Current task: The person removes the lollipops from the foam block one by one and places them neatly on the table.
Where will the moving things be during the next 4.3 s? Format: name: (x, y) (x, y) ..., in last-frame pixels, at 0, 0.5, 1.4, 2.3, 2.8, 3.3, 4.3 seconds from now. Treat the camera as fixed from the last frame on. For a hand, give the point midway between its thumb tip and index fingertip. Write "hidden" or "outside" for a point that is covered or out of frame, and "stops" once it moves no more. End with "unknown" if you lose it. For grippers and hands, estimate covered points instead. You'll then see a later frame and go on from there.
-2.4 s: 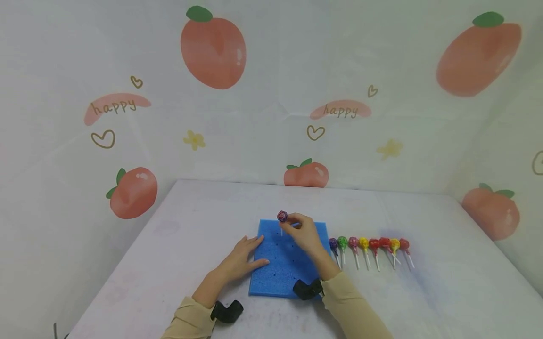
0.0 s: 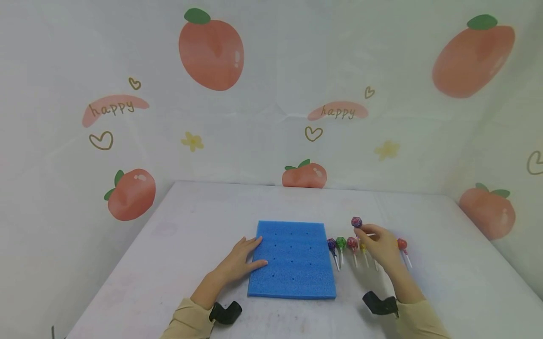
purple lollipop: (356, 226) (378, 226) (403, 236) (407, 239) (415, 243) (413, 246) (414, 248)
right hand: (356, 231) (379, 231) (404, 241) (408, 245) (417, 249) (418, 252) (420, 257)

